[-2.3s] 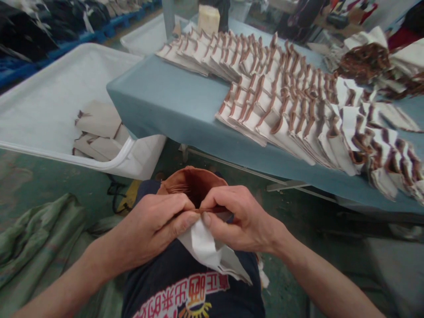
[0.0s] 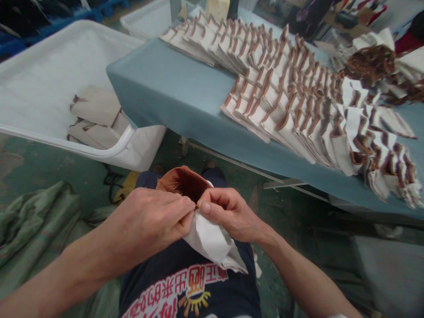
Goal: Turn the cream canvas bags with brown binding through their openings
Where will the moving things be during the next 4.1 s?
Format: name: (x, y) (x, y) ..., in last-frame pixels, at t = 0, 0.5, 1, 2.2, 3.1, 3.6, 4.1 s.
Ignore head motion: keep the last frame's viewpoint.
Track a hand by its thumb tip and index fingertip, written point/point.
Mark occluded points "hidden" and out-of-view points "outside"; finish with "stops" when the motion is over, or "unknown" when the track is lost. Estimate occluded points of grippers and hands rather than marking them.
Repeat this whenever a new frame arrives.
cream canvas bag with brown binding: (202, 223) (200, 225) (198, 226) (191, 229) (194, 229) (199, 221) (200, 224)
left hand: (189, 206)/(182, 226) (188, 212)/(192, 219) unknown
right hand: (194, 210)/(204, 217) (192, 210)/(203, 219) (191, 209)/(203, 218) (180, 225)/(196, 226) (198, 224)/(200, 228) (201, 216)/(203, 221) (197, 225)/(218, 230)

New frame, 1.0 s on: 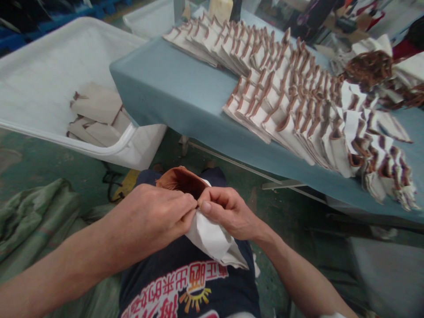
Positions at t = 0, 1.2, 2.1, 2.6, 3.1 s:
right hand: (196, 206)/(206, 215) (185, 221)/(199, 223) (202, 221)/(204, 225) (204, 213)/(206, 218) (202, 221)/(221, 227)

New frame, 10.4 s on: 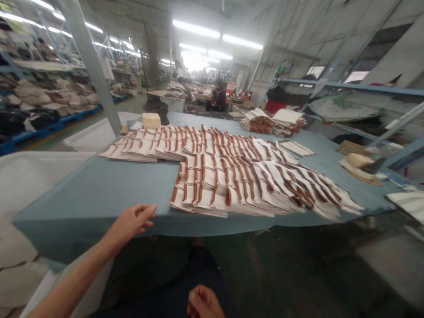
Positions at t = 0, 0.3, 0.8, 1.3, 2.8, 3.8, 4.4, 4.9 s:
cream canvas bag with brown binding: (195, 209) (199, 206) (185, 233) (144, 313) outside outside outside outside
left hand: (157, 203)/(151, 212) (174, 192)/(172, 198) unknown
right hand: (190, 289)/(192, 304) (227, 213)/(224, 218) unknown

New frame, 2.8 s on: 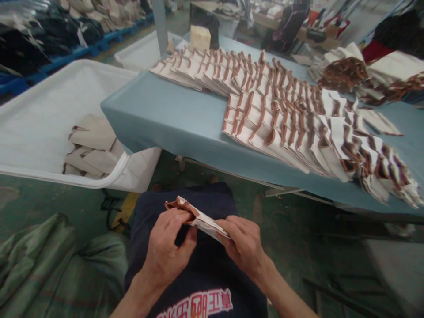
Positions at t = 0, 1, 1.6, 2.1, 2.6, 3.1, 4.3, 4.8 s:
cream canvas bag with brown binding: (199, 220) (186, 234) (190, 231) (188, 231) (185, 231) (184, 231) (187, 267) (187, 272)
left hand: (189, 223)/(194, 220) (193, 237)/(191, 248) (193, 231)/(194, 241) (196, 230)/(197, 239) (188, 232)/(190, 244) (185, 238)/(189, 250) (175, 258)/(183, 278) (174, 253)/(175, 284)
right hand: (216, 231)/(212, 229) (190, 234)/(199, 237) (200, 230)/(199, 231) (203, 228)/(201, 233) (196, 234)/(196, 240) (192, 242)/(191, 250) (182, 253)/(180, 260) (175, 238)/(183, 246)

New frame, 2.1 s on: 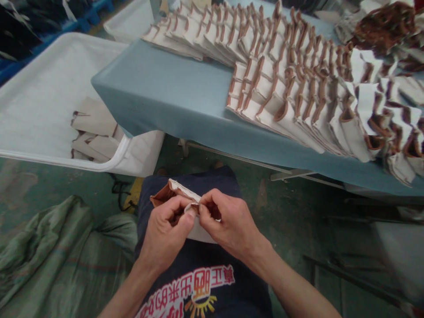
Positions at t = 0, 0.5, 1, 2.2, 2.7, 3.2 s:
cream canvas bag with brown binding: (189, 210) (186, 211) (184, 211) (186, 245) (186, 249) (179, 215)
left hand: (195, 209)/(197, 218) (188, 211)/(191, 223) (185, 217)/(189, 228) (173, 235)/(181, 254) (171, 230)/(173, 259) (170, 209)/(174, 229)
right hand: (203, 207)/(202, 212) (197, 213)/(197, 219) (193, 221)/(192, 228) (179, 230)/(178, 238) (173, 216)/(182, 224) (176, 205)/(184, 208)

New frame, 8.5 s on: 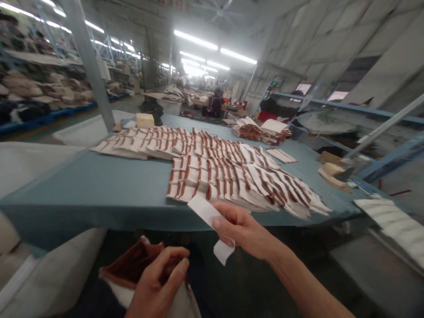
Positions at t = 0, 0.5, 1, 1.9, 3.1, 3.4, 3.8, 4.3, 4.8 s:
cream canvas bag with brown binding: (146, 278) outside outside outside outside outside outside outside outside
white fabric strip: (213, 223) outside outside (179, 316) outside outside outside outside outside
left hand: (186, 256)/(185, 258) outside outside outside outside outside outside outside outside
right hand: (210, 221)/(203, 223) outside outside outside/(196, 317) outside outside outside outside outside

